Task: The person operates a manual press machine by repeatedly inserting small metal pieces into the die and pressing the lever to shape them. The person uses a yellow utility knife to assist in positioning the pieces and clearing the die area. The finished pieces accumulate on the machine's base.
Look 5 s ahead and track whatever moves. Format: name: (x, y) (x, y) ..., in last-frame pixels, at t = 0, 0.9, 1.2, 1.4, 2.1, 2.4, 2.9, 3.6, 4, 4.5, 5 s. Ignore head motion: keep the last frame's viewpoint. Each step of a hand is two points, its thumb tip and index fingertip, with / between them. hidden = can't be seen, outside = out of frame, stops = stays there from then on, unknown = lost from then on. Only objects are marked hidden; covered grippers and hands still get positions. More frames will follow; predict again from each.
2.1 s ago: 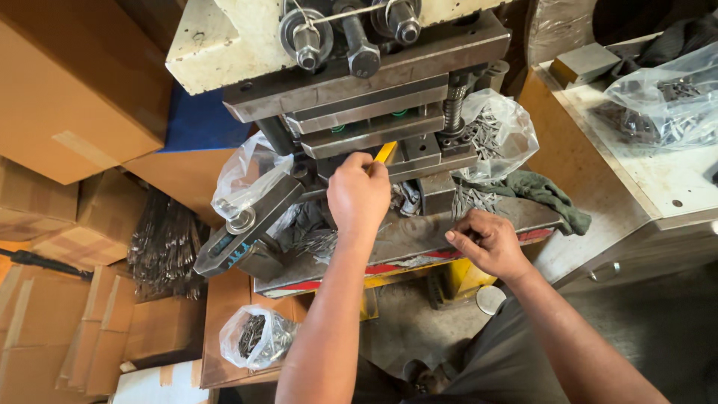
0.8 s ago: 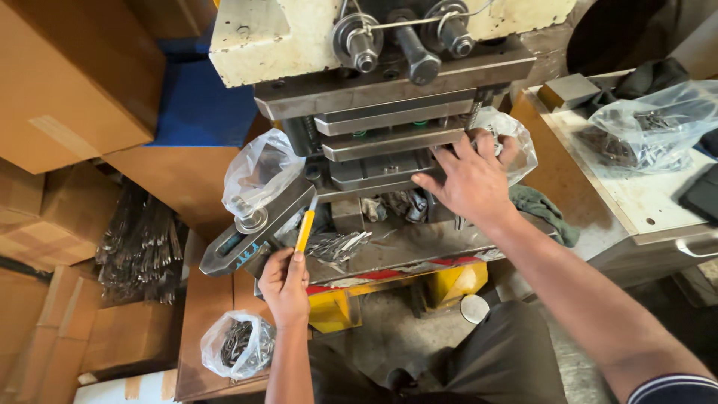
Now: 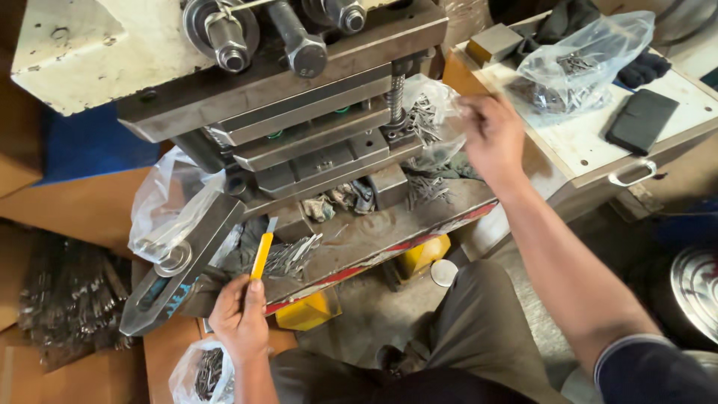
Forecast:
yellow utility knife: (263, 254) (320, 158) (314, 156) (313, 154) (261, 238) (249, 253) (259, 256) (260, 258) (260, 259) (256, 255) (252, 259)
left hand: (257, 282)/(253, 274) (311, 170)/(302, 168) (305, 164)/(302, 163) (307, 160)/(305, 159) (264, 266)/(257, 261) (249, 281)/(240, 277) (257, 282)/(248, 277) (257, 282)/(249, 276) (258, 280)/(250, 277) (255, 274)/(247, 270) (253, 276)/(245, 272)
right hand: (463, 114)/(463, 112) (437, 194)/(435, 192) (435, 191)/(434, 189) (436, 191)/(435, 188) (393, 186)/(398, 147) (347, 178)/(360, 128) (372, 160)/(370, 146) (377, 155)/(374, 132) (365, 184)/(366, 130) (323, 138)/(343, 104) (323, 139)/(347, 105)

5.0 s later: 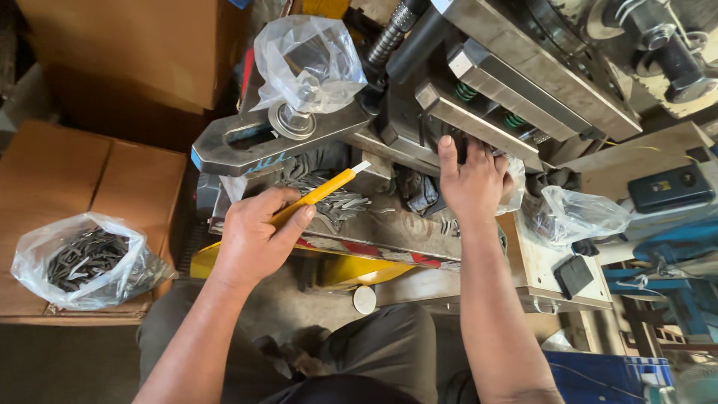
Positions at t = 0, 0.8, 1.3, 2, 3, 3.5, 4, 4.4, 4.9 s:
yellow utility knife: (320, 193) (321, 193) (320, 188) (319, 188) (296, 197) (310, 198) (319, 192) (326, 195) (319, 197)
left hand: (310, 211)/(299, 200) (310, 211)/(299, 201) (309, 206)/(298, 197) (306, 206)/(293, 196) (283, 218)/(275, 206) (296, 220)/(284, 209) (309, 210)/(297, 201) stops
right hand: (443, 142)/(470, 132) (447, 134)/(465, 125) (437, 133)/(463, 119) (454, 169)/(478, 141) (488, 256)/(490, 248) (491, 245)/(498, 242) (458, 163)/(464, 138) (435, 139)/(463, 119) (440, 139)/(462, 115)

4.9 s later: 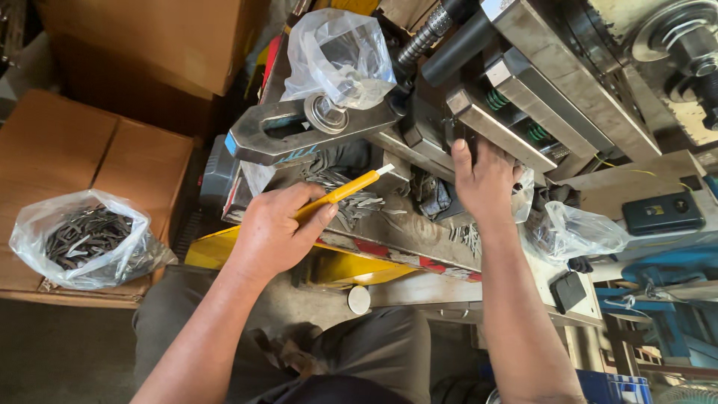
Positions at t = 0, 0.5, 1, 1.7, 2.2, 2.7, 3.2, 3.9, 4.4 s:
yellow utility knife: (343, 192) (351, 187) (347, 189) (347, 188) (349, 188) (345, 170) (444, 134) (428, 134) (432, 141)
left hand: (332, 208)/(323, 196) (337, 207)/(324, 195) (334, 210)/(323, 196) (334, 206)/(323, 193) (336, 207)/(325, 193) (323, 193)/(312, 183) (433, 134)/(425, 130) (415, 137)/(405, 134) (417, 148)/(408, 142)
right hand: (459, 146)/(481, 125) (451, 164)/(493, 131) (451, 183)/(500, 150) (455, 171)/(493, 137) (457, 174)/(493, 140) (435, 178)/(478, 129) (427, 165)/(465, 110) (427, 165)/(459, 121) (422, 166)/(458, 118)

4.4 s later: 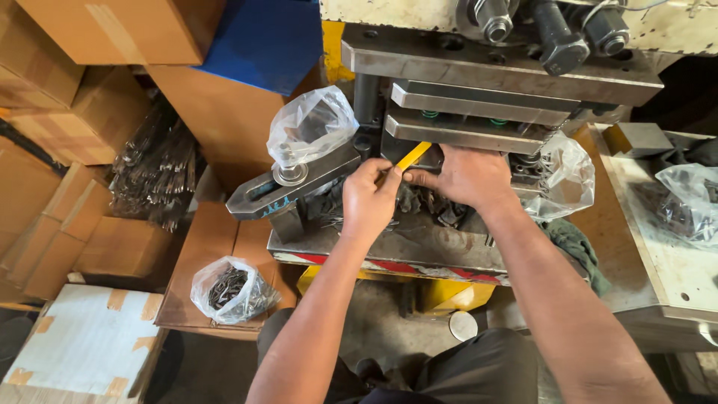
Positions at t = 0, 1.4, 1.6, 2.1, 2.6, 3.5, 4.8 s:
yellow utility knife: (412, 157) (331, 212) (332, 210) (334, 211) stops
small flat metal strip: hidden hidden hidden (423, 145) hidden hidden (421, 240)
left hand: (398, 168)/(392, 166) (325, 231)/(318, 223) (326, 229)/(318, 222) (329, 230)/(321, 223) stops
right hand: (405, 182)/(432, 128) (407, 180)/(434, 122) (407, 170)/(422, 136) (426, 159)/(427, 154) (391, 184)/(399, 139) (400, 179)/(419, 126) (429, 253)/(431, 248)

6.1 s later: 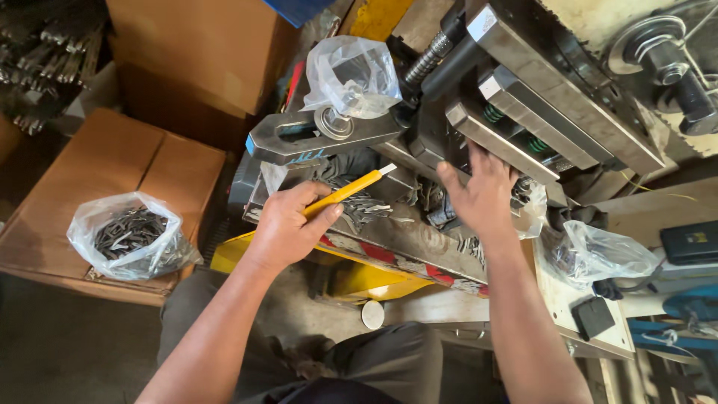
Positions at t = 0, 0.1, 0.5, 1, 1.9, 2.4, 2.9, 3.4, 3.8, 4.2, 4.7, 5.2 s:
yellow utility knife: (348, 191) (349, 190) (351, 189) (350, 190) (353, 187) (350, 180) (353, 179) (345, 181) (347, 178) (348, 177) (438, 139) (431, 142)
left hand: (340, 210)/(330, 198) (340, 209)/(331, 197) (341, 207)/(333, 196) (341, 208)/(332, 194) (342, 207)/(332, 194) (342, 199)/(331, 187) (342, 196)/(333, 182) (332, 201)/(325, 190) (326, 196)/(323, 188) (328, 194)/(324, 186) (428, 138)/(413, 133) (424, 138)/(414, 138)
right hand: (441, 166)/(470, 134) (444, 157)/(470, 130) (442, 156)/(464, 125) (447, 160)/(468, 130) (435, 178)/(476, 125) (445, 222)/(468, 199) (458, 245)/(451, 247) (449, 252)/(447, 259) (454, 258)/(454, 264) (456, 262)/(455, 267) (447, 262)/(449, 265) (446, 263)/(449, 266)

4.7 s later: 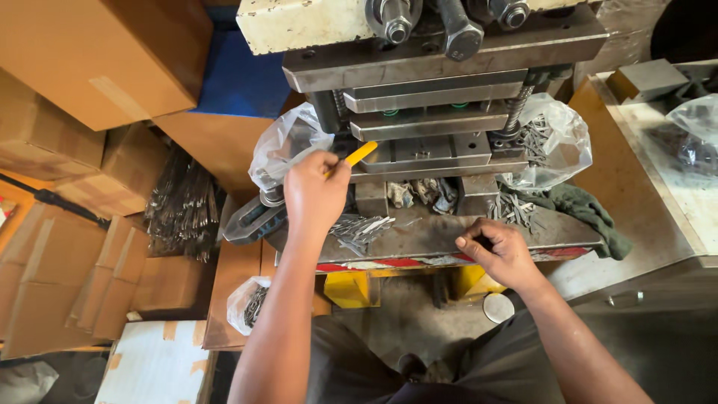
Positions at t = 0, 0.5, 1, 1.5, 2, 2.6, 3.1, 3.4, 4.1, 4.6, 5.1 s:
yellow utility knife: (359, 155) (368, 154) (355, 178) (324, 215) (329, 212) (359, 163) (372, 154) (378, 154) (356, 172) (331, 214) (329, 215)
small flat metal strip: hidden hidden hidden hidden (279, 135) hidden hidden hidden hidden hidden (366, 148)
left hand: (345, 162)/(337, 164) (356, 157)/(353, 161) (339, 196)/(340, 198) (311, 237)/(312, 237) (318, 231)/(318, 233) (345, 177)/(339, 177) (359, 163)/(356, 166) (365, 166)/(363, 171) (343, 194)/(337, 195) (320, 236)/(318, 236) (318, 237)/(314, 235)
right hand: (460, 243)/(467, 244) (460, 243)/(467, 245) (456, 240)/(461, 238) (359, 178)/(352, 156) (288, 148)/(273, 131) (378, 180)/(398, 131) (376, 178)/(401, 130) (375, 180)/(400, 127) (377, 184)/(380, 136) (377, 166)/(377, 161) (368, 155)/(375, 153)

